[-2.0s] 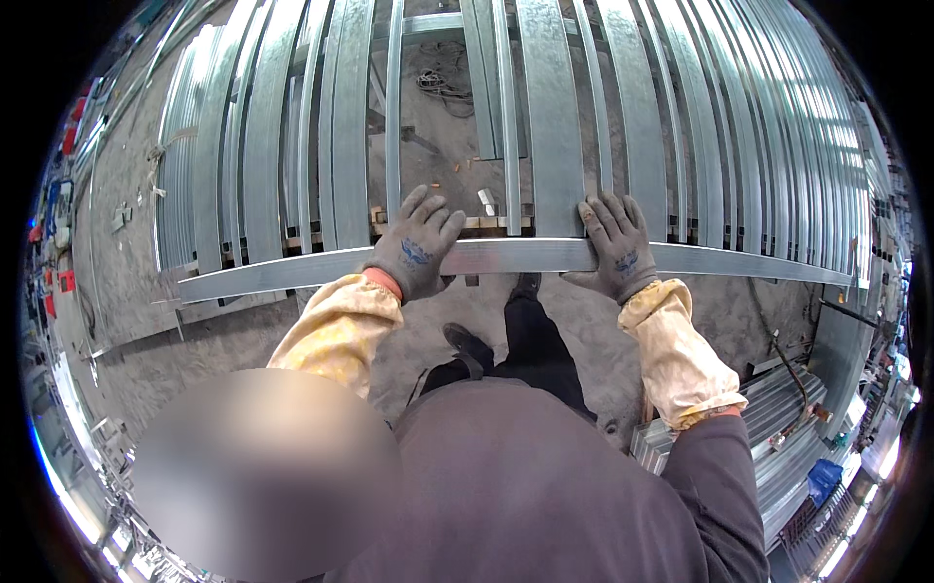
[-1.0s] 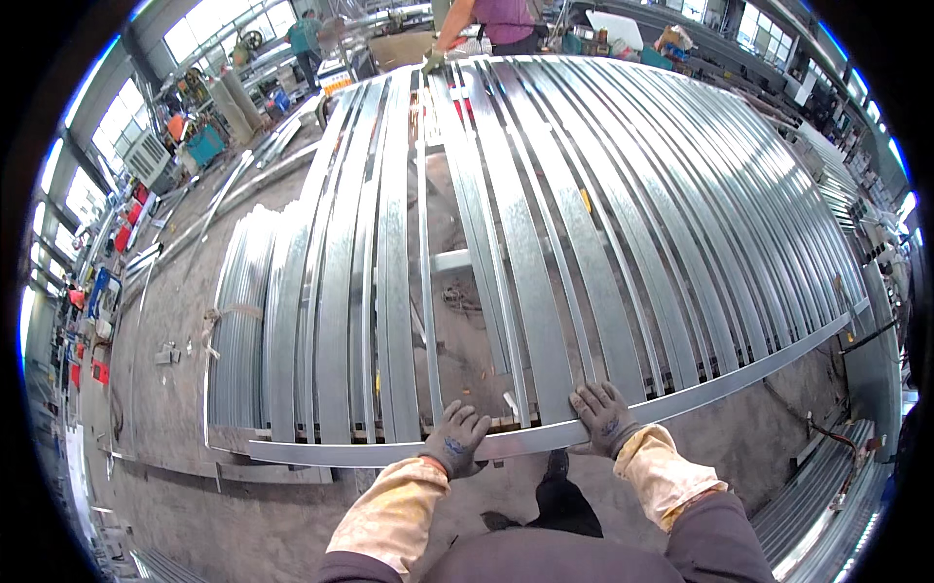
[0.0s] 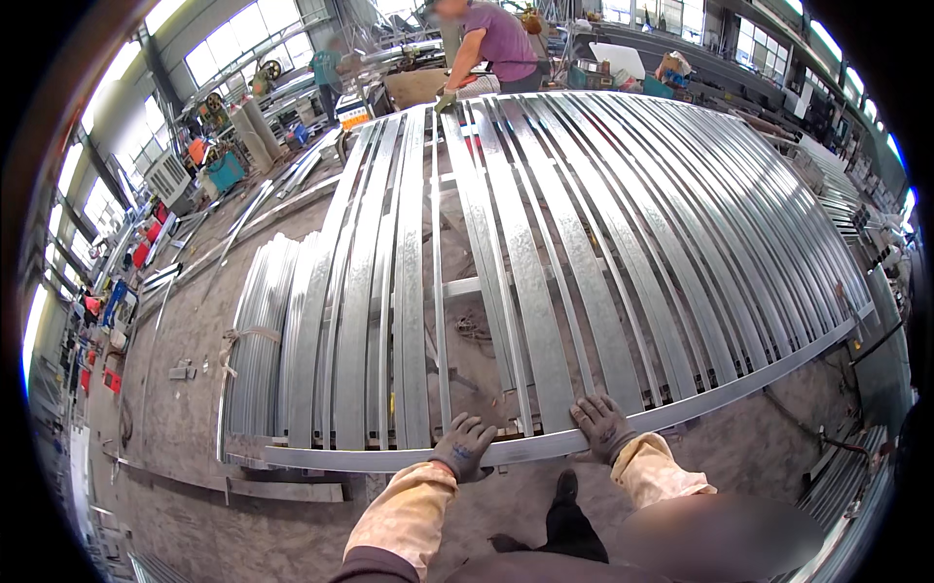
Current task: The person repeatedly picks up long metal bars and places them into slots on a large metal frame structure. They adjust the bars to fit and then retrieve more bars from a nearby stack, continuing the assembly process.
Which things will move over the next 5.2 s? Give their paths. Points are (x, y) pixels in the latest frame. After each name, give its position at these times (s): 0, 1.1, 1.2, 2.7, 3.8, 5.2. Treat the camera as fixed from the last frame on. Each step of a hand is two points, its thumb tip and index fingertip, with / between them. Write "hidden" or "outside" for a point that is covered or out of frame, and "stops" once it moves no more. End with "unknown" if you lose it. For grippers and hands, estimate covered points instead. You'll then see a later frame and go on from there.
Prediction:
long-handled mallet: hidden (849, 303) (849, 303) (849, 303) (849, 303) (851, 412)
left hand: (487, 468)/(495, 428) (480, 468)/(485, 430) (479, 468)/(483, 430) (768, 395)/(772, 371) (798, 351)/(788, 325) (796, 342)/(790, 325)
right hand: (570, 458)/(575, 407) (568, 433)/(561, 409) (566, 433)/(559, 409) (791, 460)/(789, 456) (862, 348)/(867, 341) (843, 437)/(844, 440)

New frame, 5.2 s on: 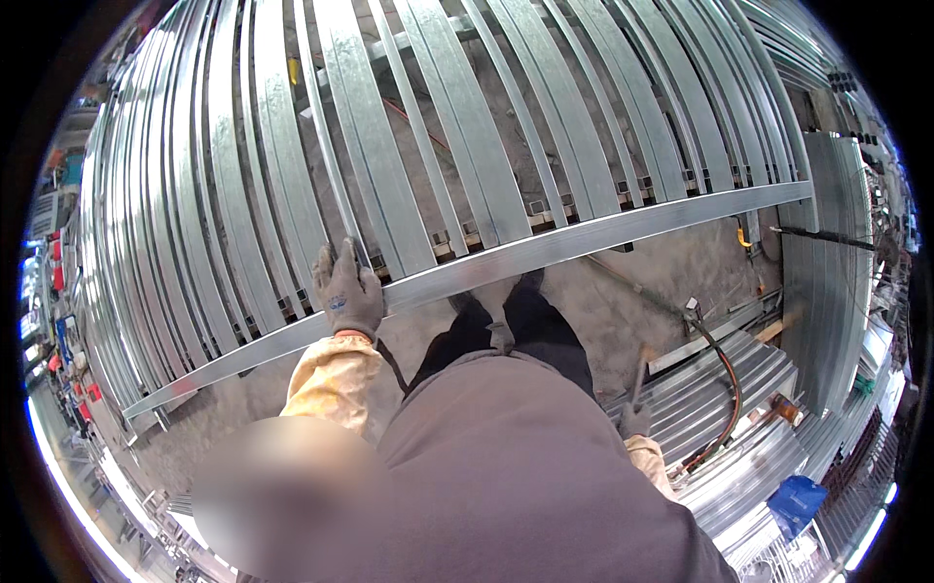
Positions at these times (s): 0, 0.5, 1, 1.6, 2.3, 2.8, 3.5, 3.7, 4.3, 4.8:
long-handled mallet: (639, 382) (555, 282) (438, 370) (251, 454) (181, 437) (151, 427) hidden hidden hidden hidden
wide flat metal bar: (146, 224) (146, 224) (146, 224) (146, 224) (146, 224) (138, 227) (133, 232) (128, 234) (127, 233) (123, 251)
left hand: (362, 274)/(347, 241) (383, 325)/(354, 297) (331, 431)/(314, 422) (253, 450)/(249, 440) (226, 451)/(227, 445) (153, 432)/(149, 425) (147, 403)/(137, 394) (148, 398)/(139, 387) stops
right hand: (627, 400)/(637, 400) (580, 312)/(580, 291) (448, 348)/(452, 329) (195, 386)/(193, 371) (145, 375)/(146, 365) (144, 371)/(140, 358) (139, 353)/(133, 334) (139, 353)/(133, 334) (148, 335)/(154, 319) (146, 336)/(154, 324)

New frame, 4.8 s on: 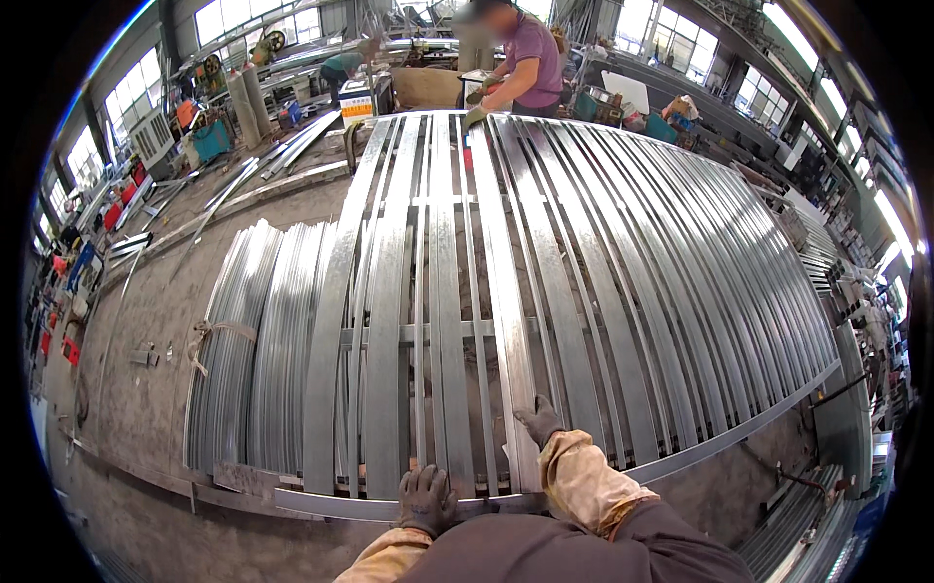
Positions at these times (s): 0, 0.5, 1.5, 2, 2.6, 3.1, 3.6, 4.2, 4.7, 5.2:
wide flat metal bar: (504, 284) (499, 276) (557, 292) (565, 249) stops
left hand: (453, 497)/(443, 474) (448, 496)/(440, 474) (444, 495)/(442, 473) (442, 498)/(439, 472) (443, 497)/(438, 472) (436, 495)/(433, 470) (434, 496)/(432, 472) (439, 485)/(426, 470) (441, 483)/(429, 471) (455, 480)/(439, 465)
right hand: (516, 407)/(525, 400) (518, 426)/(510, 434) (586, 379)/(603, 351) (576, 459)/(579, 439) (580, 461)/(577, 446) (574, 460)/(574, 444) (571, 460)/(572, 447) (591, 425)/(604, 416) (593, 423)/(604, 415) (604, 423)/(613, 413)

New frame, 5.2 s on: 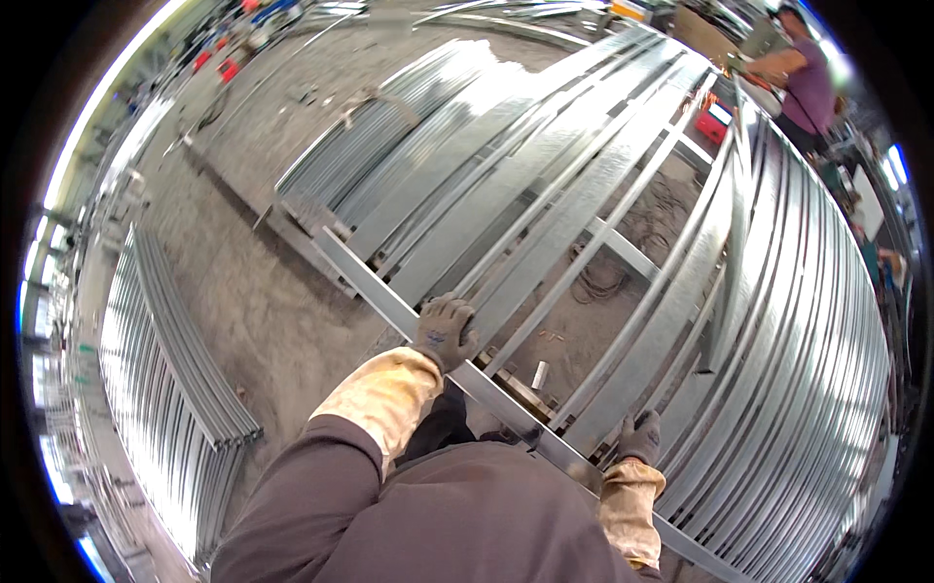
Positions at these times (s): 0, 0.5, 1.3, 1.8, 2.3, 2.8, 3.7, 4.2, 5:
left hand: (471, 333)/(471, 309) (494, 342)/(491, 312) (289, 417)/(289, 410) (238, 352)/(239, 349) (246, 309)/(250, 308) (314, 251)/(317, 250) (348, 241)/(339, 238) (348, 241)/(340, 238) (337, 240)/(337, 239)
right hand: (629, 415)/(643, 416) (643, 420)/(664, 413) (362, 309)/(369, 290) (283, 275)/(290, 257) (321, 204)/(338, 197) (319, 215)/(332, 207) (302, 214)/(328, 213) (307, 212)/(334, 216) (307, 203)/(330, 209)

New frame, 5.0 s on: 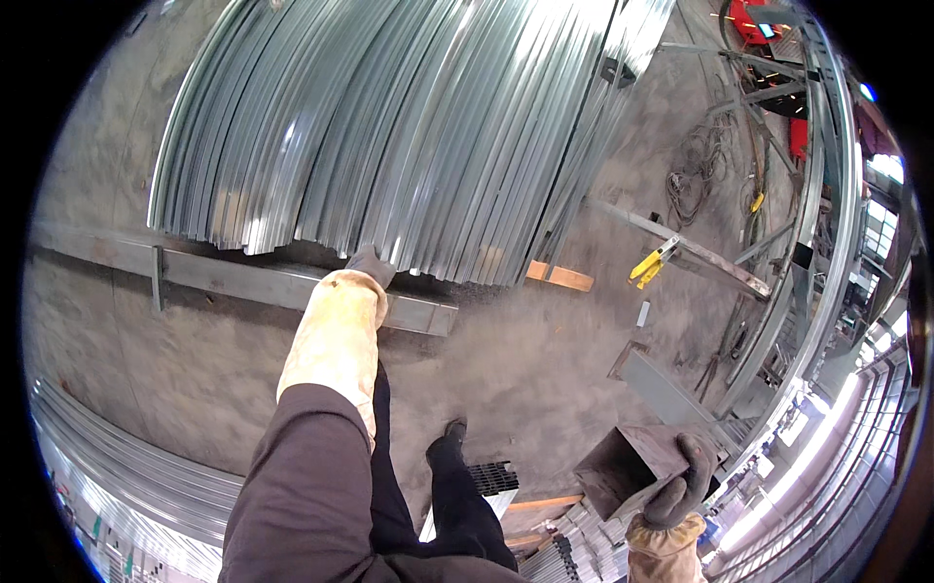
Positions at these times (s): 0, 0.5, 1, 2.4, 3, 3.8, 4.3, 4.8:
narrow square metal tube: (401, 124) (402, 137) (426, 146) (364, 460) outside outside (742, 512) (758, 465)
narrow square metal tube: (410, 124) (410, 138) (435, 147) (379, 458) outside outside (741, 516) (757, 468)
left hand: (387, 265)/(373, 253) (395, 257)/(378, 251) (420, 264)/(401, 258) outside (346, 578)/(323, 570) (643, 536)/(658, 516) (684, 507)/(688, 492) (731, 488)/(734, 477)
right hand: (681, 483)/(689, 443) (683, 492)/(697, 450) (684, 490)/(696, 448) (350, 496)/(326, 485) unknown

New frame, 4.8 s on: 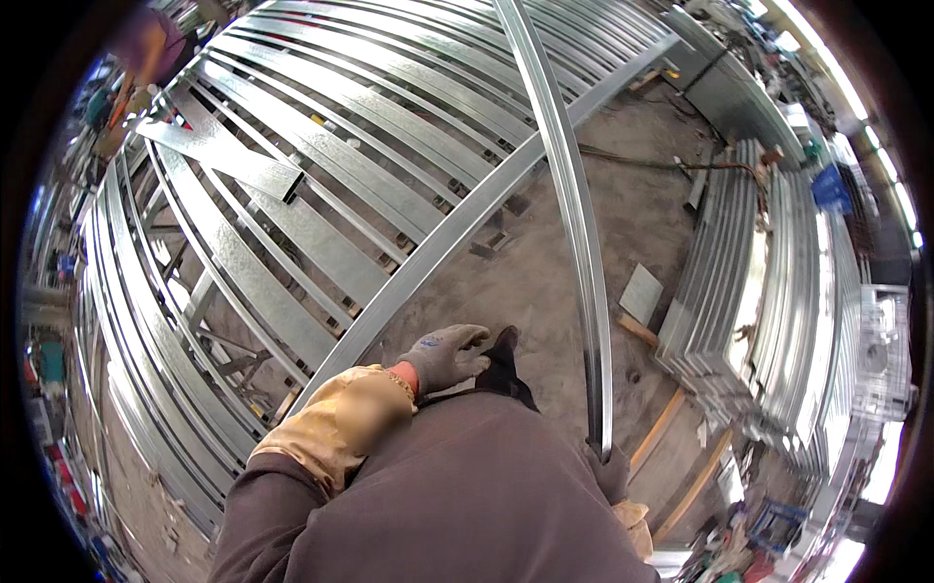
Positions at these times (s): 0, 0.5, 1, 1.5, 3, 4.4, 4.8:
narrow square metal tube: (565, 182) (578, 103) (559, 84) (483, 42) (281, 134) (317, 165) (294, 140)
narrow square metal tube: (578, 182) (587, 98) (566, 79) (490, 39) (349, 62) (450, 75) (396, 60)
left hand: (484, 365)/(484, 332) (413, 243)/(408, 232) (418, 160)/(411, 154) (436, 122)/(400, 131) (367, 202)/(365, 214) (349, 181)/(351, 188) (358, 191)/(351, 199)
right hand: (589, 448)/(594, 446) (642, 246)/(645, 256) (626, 181)/(631, 191) (604, 143)/(606, 149) (378, 86)/(390, 82) (394, 64)/(399, 69) (411, 73)/(422, 79)

